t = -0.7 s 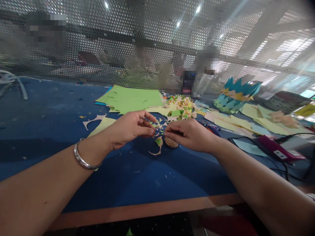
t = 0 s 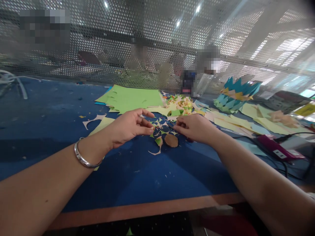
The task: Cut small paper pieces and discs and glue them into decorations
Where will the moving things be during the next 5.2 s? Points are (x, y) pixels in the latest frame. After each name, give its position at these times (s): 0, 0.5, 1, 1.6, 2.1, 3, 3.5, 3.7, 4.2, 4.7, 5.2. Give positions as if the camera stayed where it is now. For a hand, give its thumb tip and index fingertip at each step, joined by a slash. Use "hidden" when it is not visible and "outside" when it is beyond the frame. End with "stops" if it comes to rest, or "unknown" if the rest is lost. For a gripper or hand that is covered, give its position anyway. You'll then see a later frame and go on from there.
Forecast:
small green and peach paper flower: (159, 141) (159, 141) (159, 141) (159, 141) (159, 141) (159, 141) (159, 141) (159, 141) (158, 136) (158, 132) (158, 129)
left hand: (156, 131)/(154, 118) (162, 135)/(159, 120) (163, 136)/(160, 121) (163, 133)/(160, 121) (162, 131)/(159, 121) (163, 130)/(160, 120) (158, 131)/(157, 126) (160, 137)/(157, 135) (167, 148)/(162, 143) (161, 135)/(160, 131) (163, 128)/(161, 121)
right hand: (175, 127)/(180, 131) (164, 133)/(160, 131) (164, 134)/(162, 135) (165, 133)/(163, 134) (165, 133)/(162, 133) (164, 132)/(162, 132) (167, 128)/(167, 130) (168, 126)/(168, 128) (167, 127)/(167, 128) (169, 125)/(168, 126) (168, 125)/(168, 125)

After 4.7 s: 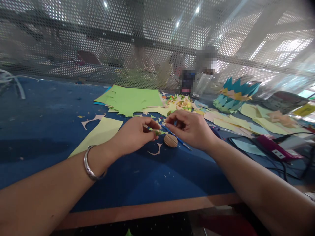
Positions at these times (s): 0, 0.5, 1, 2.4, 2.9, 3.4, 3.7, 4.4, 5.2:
small green and peach paper flower: (157, 132) (157, 129) (159, 130) (153, 125) (154, 127) (157, 128) (158, 130) (160, 132) (164, 133)
left hand: (160, 135)/(160, 131) (162, 129)/(161, 121) (166, 133)/(164, 122) (155, 128)/(152, 110) (158, 129)/(155, 113) (161, 130)/(157, 113) (162, 132)/(159, 115) (163, 137)/(164, 117) (163, 136)/(167, 118)
right hand: (168, 125)/(167, 126) (167, 125)/(167, 125) (165, 127)/(165, 126) (171, 133)/(169, 133) (173, 138)/(171, 139) (166, 131)/(167, 133) (164, 131)/(165, 133) stops

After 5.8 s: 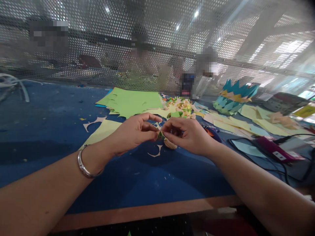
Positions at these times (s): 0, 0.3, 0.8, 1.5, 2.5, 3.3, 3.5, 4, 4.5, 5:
small green and peach paper flower: (160, 134) (162, 135) (160, 134) (156, 143) (155, 141) (159, 138) (159, 141) (158, 143) (157, 142) (155, 145)
left hand: (162, 136)/(164, 122) (164, 135)/(164, 126) (161, 131)/(157, 129) (157, 141)/(159, 136) (161, 133)/(158, 129) (161, 131)/(160, 124) (160, 136)/(162, 126) (161, 141)/(162, 132) (158, 135)/(159, 128) (158, 140)/(161, 131)
right hand: (166, 135)/(164, 136) (166, 135)/(163, 135) (166, 136)/(163, 136) (162, 145)/(156, 141) (163, 143)/(159, 139) (164, 138)/(161, 138) (163, 140)/(161, 141) (163, 142)/(160, 143) (163, 141)/(161, 142) (161, 144)/(154, 141)

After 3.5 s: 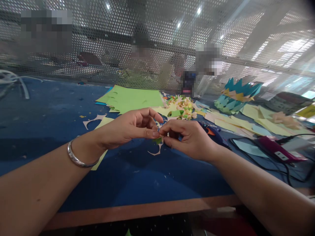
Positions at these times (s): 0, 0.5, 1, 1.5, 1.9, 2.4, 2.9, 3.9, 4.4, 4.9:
small green and peach paper flower: (159, 139) (158, 141) (157, 140) (155, 143) (154, 145) (158, 137) (156, 139) (162, 129) stops
left hand: (161, 134)/(162, 124) (162, 139)/(162, 130) (159, 133)/(160, 126) (159, 138)/(161, 129) (160, 136)/(161, 129) (157, 130)/(159, 118) (159, 133)/(160, 127) (161, 127)/(158, 125) (161, 128)/(157, 124) (156, 126)/(160, 126)
right hand: (164, 139)/(161, 139) (164, 140)/(160, 141) (163, 140)/(161, 141) (161, 143)/(155, 139) (161, 145)/(156, 142) (165, 139)/(160, 135) (162, 141)/(160, 140) (166, 131)/(166, 132) stops

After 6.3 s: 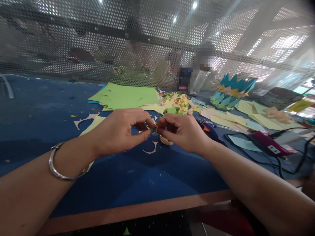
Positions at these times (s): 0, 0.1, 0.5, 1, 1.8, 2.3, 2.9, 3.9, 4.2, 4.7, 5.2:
left hand: (149, 132)/(154, 130) (149, 133)/(154, 130) (148, 133)/(154, 130) (150, 132)/(154, 131) (149, 131)/(151, 131) (150, 131)/(153, 131) (151, 131)/(154, 132) (152, 131)/(153, 135) (151, 132)/(153, 136) (153, 134)/(155, 140) (152, 128)/(153, 133)
right hand: (159, 131)/(159, 132) (159, 132)/(160, 133) (160, 131)/(159, 133) (159, 132)/(159, 134) (158, 134)/(157, 133) (159, 132)/(158, 133) (160, 132)/(158, 133) (160, 132)/(159, 135) (161, 133)/(159, 136) (162, 136)/(162, 139) (161, 128)/(160, 131)

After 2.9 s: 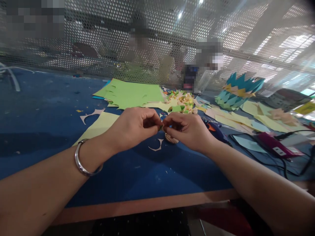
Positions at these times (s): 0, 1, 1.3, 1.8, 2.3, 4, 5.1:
small green and peach paper flower: (162, 125) (162, 125) (162, 126) (163, 129) (163, 123) (155, 119) (158, 117)
dark blue hot glue gun: (214, 129) (214, 129) (214, 129) (214, 129) (214, 129) (222, 117) (220, 112)
left hand: (159, 128)/(161, 129) (159, 128)/(159, 131) (157, 129)/(159, 133) (160, 131)/(161, 136) (159, 125)/(160, 130) (153, 120)/(151, 121) (157, 117)/(153, 118)
right hand: (166, 129)/(164, 130) (167, 129)/(165, 131) (167, 130)/(165, 133) (169, 133)/(168, 136) (168, 125)/(167, 128) (225, 121)/(226, 125) (209, 120)/(210, 127)

